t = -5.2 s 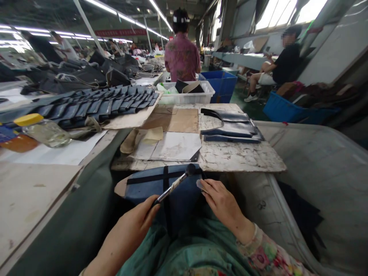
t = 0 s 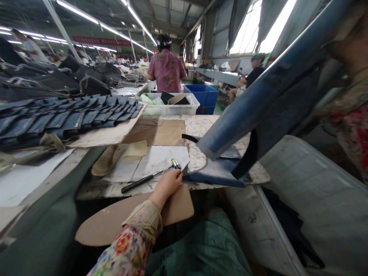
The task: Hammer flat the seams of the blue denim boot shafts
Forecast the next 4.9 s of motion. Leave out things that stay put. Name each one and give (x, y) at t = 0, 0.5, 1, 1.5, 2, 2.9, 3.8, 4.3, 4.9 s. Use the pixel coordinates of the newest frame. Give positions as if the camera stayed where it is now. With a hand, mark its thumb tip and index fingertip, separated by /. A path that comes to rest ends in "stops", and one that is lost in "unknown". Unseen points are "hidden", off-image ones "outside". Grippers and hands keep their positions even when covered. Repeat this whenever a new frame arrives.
blue denim boot shaft: hidden hidden (168, 193) (68, 206) (50, 172) (128, 267) (122, 256) (119, 256) (137, 243)
flat metal scraper tool: hidden hidden hidden hidden (131, 175) (189, 196) (194, 218) (196, 216) (208, 195)
left hand: (183, 174)/(183, 179) (164, 172)/(172, 169) (66, 204)/(91, 193) (73, 225)/(92, 219) outside (62, 230)/(73, 218) (166, 214)/(171, 198) (162, 218)/(170, 203) (185, 207)/(191, 198)

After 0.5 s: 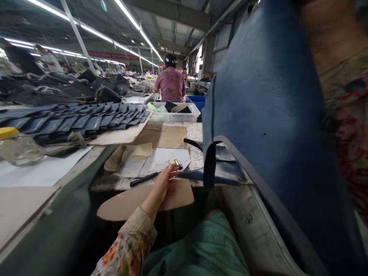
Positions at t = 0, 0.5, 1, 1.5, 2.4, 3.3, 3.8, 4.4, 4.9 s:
blue denim boot shaft: hidden (180, 154) (133, 153) (85, 158) (150, 219) (145, 209) (142, 209) (154, 204) (150, 202)
flat metal scraper tool: hidden outside hidden (166, 141) (190, 185) (194, 202) (195, 201) (206, 186) (189, 186)
left hand: (171, 164)/(176, 164) (100, 179)/(116, 174) (104, 195)/(117, 194) (5, 208)/(6, 199) (92, 202)/(97, 197) (171, 198)/(176, 186) (168, 201)/(174, 190) (187, 195)/(192, 188) (179, 197)/(183, 189)

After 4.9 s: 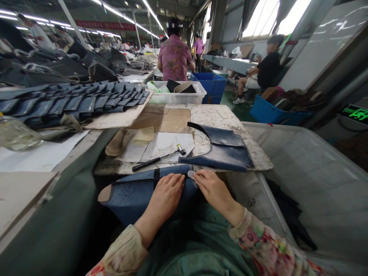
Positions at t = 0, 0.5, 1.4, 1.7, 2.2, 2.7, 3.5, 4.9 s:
blue denim boot shaft: (147, 195) (163, 202) (158, 209) (157, 206) (158, 205) (156, 208) (148, 211) (158, 201)
flat metal scraper tool: (192, 176) (168, 181) (160, 183) (159, 183) (162, 179) (161, 180) hidden (181, 186)
left hand: (182, 186)/(186, 178) (158, 190)/(164, 182) (152, 190)/(156, 184) (151, 193)/(157, 186) (153, 192)/(157, 184) (143, 193)/(147, 184) (112, 200)/(116, 188) (153, 161)/(148, 159)
right hand: (199, 181)/(191, 176) (172, 187)/(167, 183) (165, 187)/(160, 185) (164, 188)/(159, 184) (168, 184)/(163, 179) (169, 184)/(161, 181) (121, 191)/(118, 191) (188, 193)/(179, 186)

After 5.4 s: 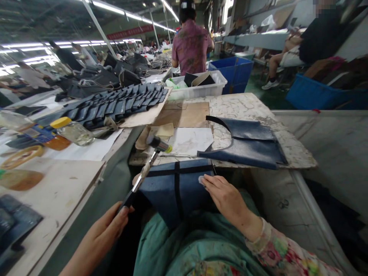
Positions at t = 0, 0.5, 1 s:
small mallet with black handle: (141, 176) (152, 196) (156, 191)
left hand: (131, 212)/(133, 215) (139, 224)/(138, 224) (145, 223)/(146, 218)

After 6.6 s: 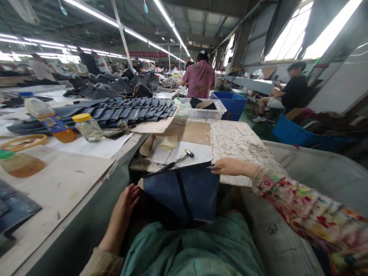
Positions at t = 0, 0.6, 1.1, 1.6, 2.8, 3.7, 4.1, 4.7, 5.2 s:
blue denim boot shaft: (182, 192) (186, 194) (187, 195) (174, 189) (178, 188) (186, 196) (186, 198) (186, 197) (181, 195)
flat metal scraper tool: (213, 168) (218, 177) (221, 182) (216, 201) (218, 177) (188, 180) (188, 183) (186, 182) (191, 180)
left hand: (129, 187)/(136, 184) (188, 159)/(184, 167) (195, 163)/(190, 168) (206, 190)/(211, 180) (207, 188)/(210, 181) (179, 194)/(182, 182) (179, 199)/(181, 185) (179, 191)/(182, 184) (179, 190)/(181, 186)
right hand: (212, 173)/(218, 175) (214, 179)/(214, 177) (216, 183)/(215, 186) (220, 204)/(215, 191) (222, 186)/(216, 179) (191, 188)/(187, 182) (192, 187)/(187, 183) (190, 186)/(185, 183) (186, 185)/(181, 180)

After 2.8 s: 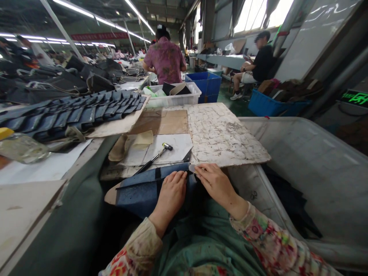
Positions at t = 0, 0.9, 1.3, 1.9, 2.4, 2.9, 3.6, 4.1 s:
blue denim boot shaft: (151, 193) (162, 198) (162, 201) (162, 199) (157, 198) (162, 202) (157, 208) (155, 209)
flat metal scraper tool: (193, 169) (163, 180) (162, 183) (160, 183) (166, 180) (171, 177) (148, 185) hidden
left hand: (184, 183)/(188, 174) (155, 198)/(156, 184) (155, 203)/(155, 188) (154, 195)/(157, 185) (154, 194)/(156, 188) (155, 194)/(158, 185) (142, 198)/(146, 187) (120, 203)/(122, 192)
right hand: (198, 177)/(192, 171) (167, 187)/(162, 182) (167, 187)/(162, 184) (165, 186)/(160, 184) (161, 186)/(156, 182) (178, 182)/(171, 177) (154, 188)/(147, 187) (128, 194)/(124, 194)

